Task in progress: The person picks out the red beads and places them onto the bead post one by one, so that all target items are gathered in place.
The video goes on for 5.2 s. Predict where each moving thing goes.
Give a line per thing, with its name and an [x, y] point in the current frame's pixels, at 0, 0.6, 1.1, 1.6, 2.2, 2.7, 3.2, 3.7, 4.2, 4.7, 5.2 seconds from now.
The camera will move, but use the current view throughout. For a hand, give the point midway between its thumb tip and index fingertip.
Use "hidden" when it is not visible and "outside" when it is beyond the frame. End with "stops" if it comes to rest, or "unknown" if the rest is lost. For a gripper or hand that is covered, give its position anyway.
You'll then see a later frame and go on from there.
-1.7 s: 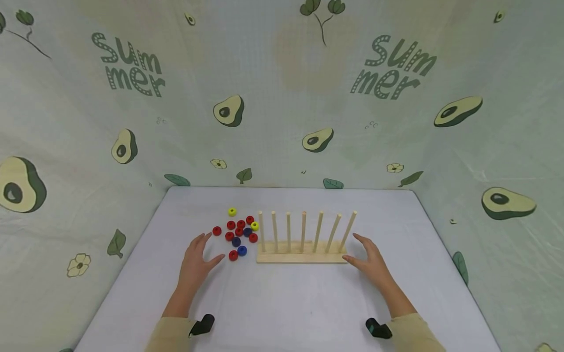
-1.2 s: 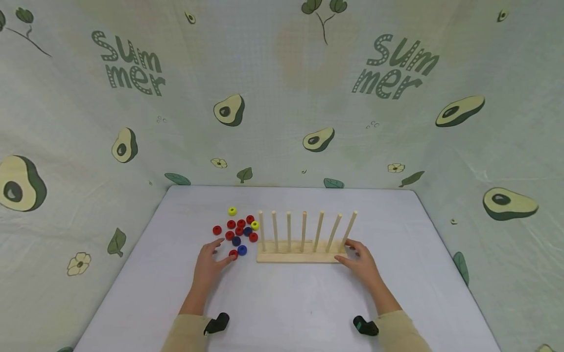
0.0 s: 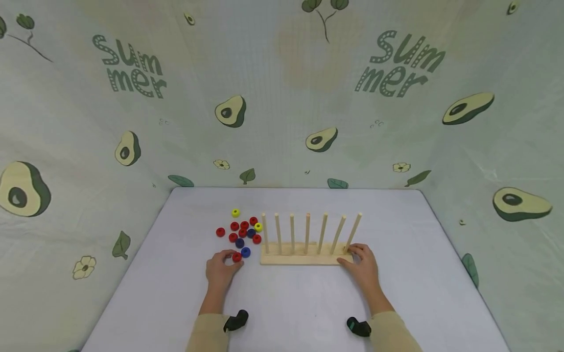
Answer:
red bead: [237, 257] [234, 254] [237, 241] [244, 230] [270, 224] [293, 219] [301, 214] [305, 212] stops
left hand: [237, 261] [235, 257] [237, 243] [246, 231] [273, 225] [295, 222] [304, 217] [308, 215] stops

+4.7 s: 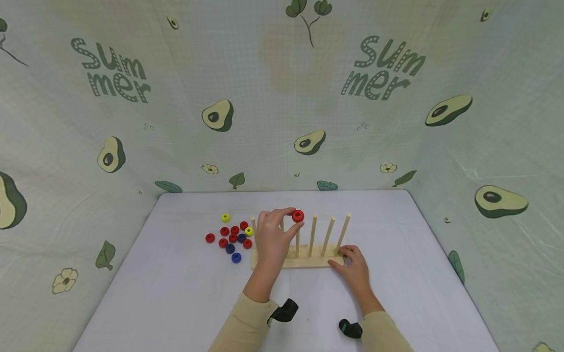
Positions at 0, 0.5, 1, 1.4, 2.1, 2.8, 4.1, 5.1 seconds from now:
red bead: [298, 216] [298, 217] [298, 218] [298, 218] [297, 221] [297, 254] stops
left hand: [300, 218] [300, 220] [301, 221] [301, 221] [300, 223] [300, 224] [260, 230] [245, 234]

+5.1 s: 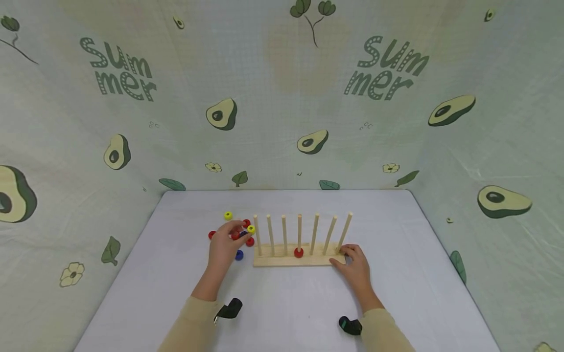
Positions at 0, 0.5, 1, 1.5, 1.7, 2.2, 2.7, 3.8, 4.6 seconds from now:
red bead: [249, 242] [249, 242] [249, 242] [249, 242] [249, 242] [250, 242] [249, 238] [243, 213] [255, 200]
left hand: [248, 232] [249, 239] [251, 242] [249, 244] [249, 245] [250, 246] [249, 243] [242, 217] [255, 203]

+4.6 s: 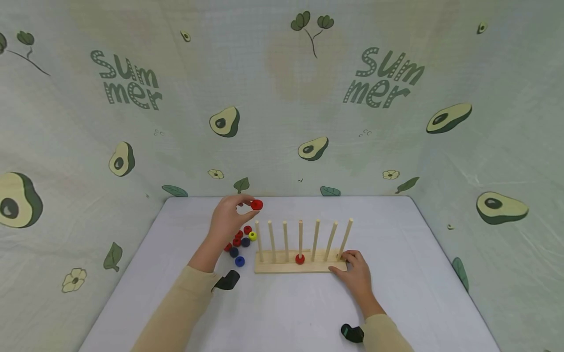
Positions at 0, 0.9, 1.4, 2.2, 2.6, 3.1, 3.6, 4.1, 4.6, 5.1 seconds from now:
red bead: [256, 204] [288, 211] [296, 216] [299, 220] [300, 221] [301, 221] [301, 222] [301, 222] [301, 227] [300, 255]
left hand: [256, 208] [287, 215] [297, 220] [299, 225] stops

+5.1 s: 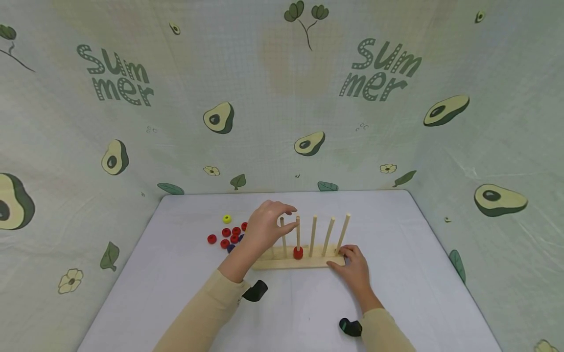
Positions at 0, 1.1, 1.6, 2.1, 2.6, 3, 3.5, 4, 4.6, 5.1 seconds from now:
left hand: [298, 221] [259, 217] [239, 223] [227, 232] [219, 239] [215, 241] [214, 240] [213, 240] stops

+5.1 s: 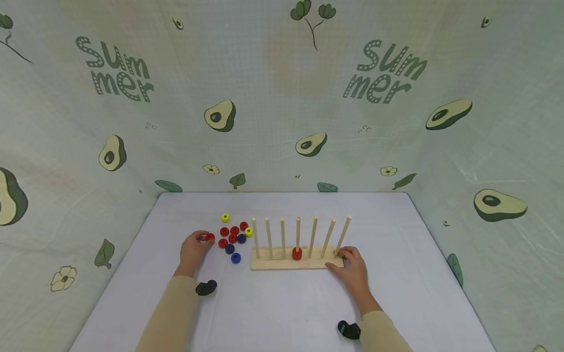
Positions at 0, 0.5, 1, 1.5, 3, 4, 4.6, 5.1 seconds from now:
red bead: [210, 237] [208, 233] [210, 223] [219, 215] [258, 220] [286, 221] [292, 219] [295, 219]
left hand: [207, 241] [207, 237] [208, 225] [219, 217] [259, 223] [289, 223] [295, 222] [297, 222]

